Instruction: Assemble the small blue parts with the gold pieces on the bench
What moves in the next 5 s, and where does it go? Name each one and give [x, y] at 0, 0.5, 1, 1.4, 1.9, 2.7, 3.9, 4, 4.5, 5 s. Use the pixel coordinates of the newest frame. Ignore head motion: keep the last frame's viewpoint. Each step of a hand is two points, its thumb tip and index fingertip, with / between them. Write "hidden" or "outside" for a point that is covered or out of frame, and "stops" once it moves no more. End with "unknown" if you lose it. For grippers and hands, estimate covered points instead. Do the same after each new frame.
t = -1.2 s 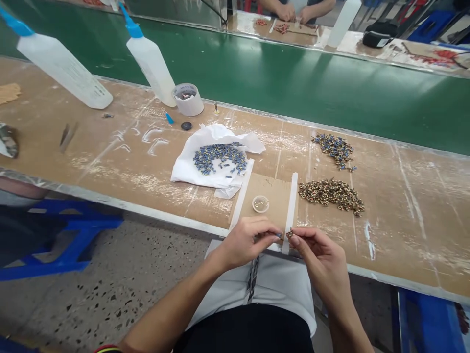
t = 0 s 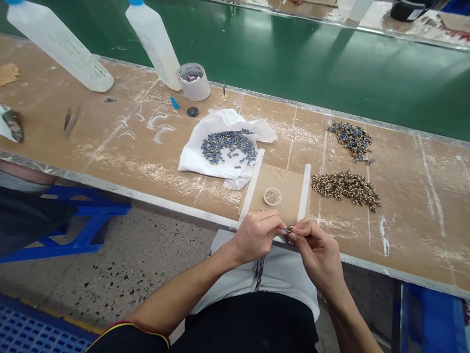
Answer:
small blue cylindrical part: [285, 231] [287, 229] [290, 228] [289, 231] [287, 233] [309, 246] [303, 262] [303, 263] [293, 253] [342, 195]
small gold metal piece: [289, 230] [291, 228] [294, 227] [292, 230] [290, 232] [316, 245] [307, 261] [307, 262] [297, 252] [347, 197]
left hand: [283, 227]/[284, 235] [287, 230]/[286, 233] [286, 229]/[284, 237] [287, 232]/[279, 241] [280, 233]/[278, 241] [314, 250]/[299, 268] [291, 260]/[286, 276] [291, 261]/[286, 277] [283, 254]/[280, 269] [230, 165]/[231, 162]
right hand: [293, 233]/[297, 243] [293, 232]/[296, 238] [297, 231]/[296, 230] [294, 233]/[297, 241] [292, 236]/[297, 244] [311, 250]/[308, 252] [310, 264]/[320, 282] [310, 265]/[323, 283] [301, 258]/[301, 266] [348, 201]/[344, 206]

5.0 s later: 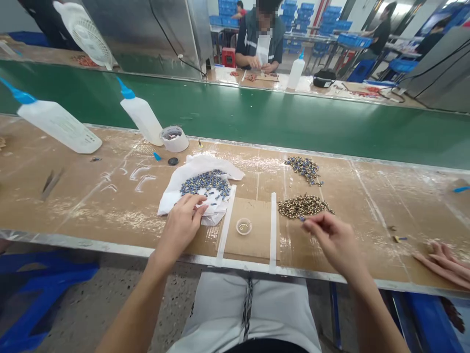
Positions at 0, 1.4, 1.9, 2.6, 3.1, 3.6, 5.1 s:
small blue cylindrical part: hidden hidden hidden hidden [254, 270] hidden [241, 250]
left hand: [208, 207]/[210, 203] [207, 197]/[205, 195] [196, 202]/[199, 200] [236, 267]/[243, 268] [259, 278]/[263, 260] [244, 260]/[249, 259] [243, 253]/[248, 251]
right hand: [306, 223]/[306, 227] [380, 221]/[380, 219] [360, 242]/[359, 241] [272, 245]/[269, 235] [263, 271]/[255, 250] [264, 236]/[263, 225] [250, 224]/[252, 229]

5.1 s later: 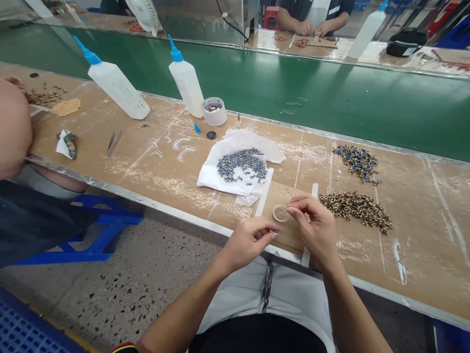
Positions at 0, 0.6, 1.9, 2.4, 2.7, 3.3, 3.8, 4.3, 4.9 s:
thin wooden toothpick: [286, 210] [291, 229] [294, 221] [283, 210] [293, 220] [287, 228] [287, 228] [283, 215] [283, 215]
right hand: [289, 209]/[290, 214] [303, 224]/[301, 225] [303, 220]/[305, 220] [289, 211]/[290, 217] [305, 216]/[305, 218] [295, 224]/[295, 227] [296, 225]/[295, 227] [305, 213]/[301, 207] [304, 232]/[302, 232]

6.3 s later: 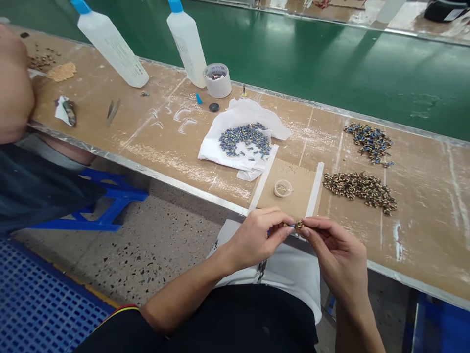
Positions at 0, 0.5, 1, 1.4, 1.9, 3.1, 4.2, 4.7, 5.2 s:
small blue cylindrical part: [291, 225] [295, 232] [294, 235] [292, 236] [292, 238] [303, 229] [297, 234] [298, 221] [298, 223]
small gold metal piece: [299, 226] [299, 230] [297, 234] [295, 235] [295, 238] [307, 229] [302, 235] [304, 224] [304, 223]
left hand: [293, 230]/[296, 230] [296, 234]/[299, 237] [291, 237]/[295, 243] [287, 239]/[290, 246] [289, 241]/[293, 246] [304, 224]/[301, 223] [307, 229]/[294, 234] [298, 229]/[298, 216] [294, 225]/[299, 226]
right hand: [304, 232]/[304, 225] [306, 236]/[303, 237] [305, 236]/[303, 246] [304, 240]/[301, 250] [302, 243]/[301, 251] [306, 238]/[312, 230] [300, 238]/[304, 245] [306, 230]/[307, 230] [307, 230]/[308, 222]

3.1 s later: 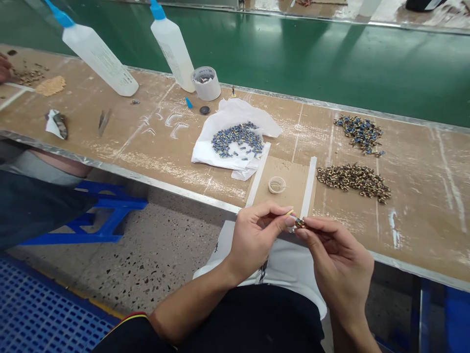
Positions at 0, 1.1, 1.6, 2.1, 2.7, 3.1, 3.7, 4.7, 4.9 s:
small gold metal piece: [301, 224] [295, 230] [297, 219] [298, 218] [301, 221] [305, 227] [304, 222] [296, 230] [294, 229]
left hand: [297, 219]/[294, 217] [298, 223]/[287, 230] [291, 224]/[290, 211] [288, 220]/[293, 221] [294, 226]/[301, 214] [291, 227]/[307, 219] [296, 220]/[291, 206] [293, 225]/[294, 225] [293, 223]/[291, 226]
right hand: [300, 233]/[305, 224] [295, 233]/[299, 240] [300, 224]/[301, 225] [301, 224]/[302, 216] [303, 224]/[301, 223] [304, 231]/[307, 231] [300, 232]/[306, 230] [294, 237]/[295, 241] [293, 235]/[293, 240]

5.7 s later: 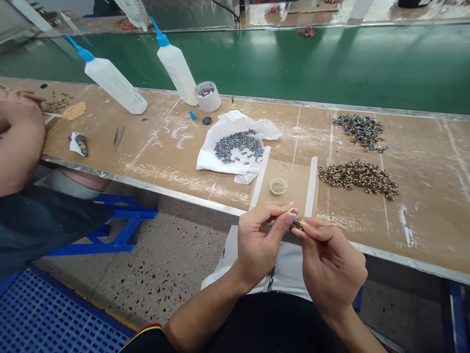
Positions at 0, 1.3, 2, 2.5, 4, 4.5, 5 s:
small blue cylindrical part: [295, 222] [288, 219] [296, 214] [291, 211] [285, 217] stops
small gold metal piece: [300, 226] [292, 221] [301, 218] [295, 216] [287, 219] [289, 218] [295, 217]
left hand: [294, 215]/[297, 211] [285, 214]/[294, 208] [292, 220]/[294, 200] [289, 217]/[292, 203] [285, 214]/[290, 211] [284, 214]/[288, 210] [290, 222]/[293, 206]
right hand: [298, 231]/[299, 235] [292, 225]/[292, 232] [299, 228]/[301, 225] [296, 224]/[298, 224] [291, 222]/[287, 230] [290, 223]/[288, 229] [297, 225]/[297, 217]

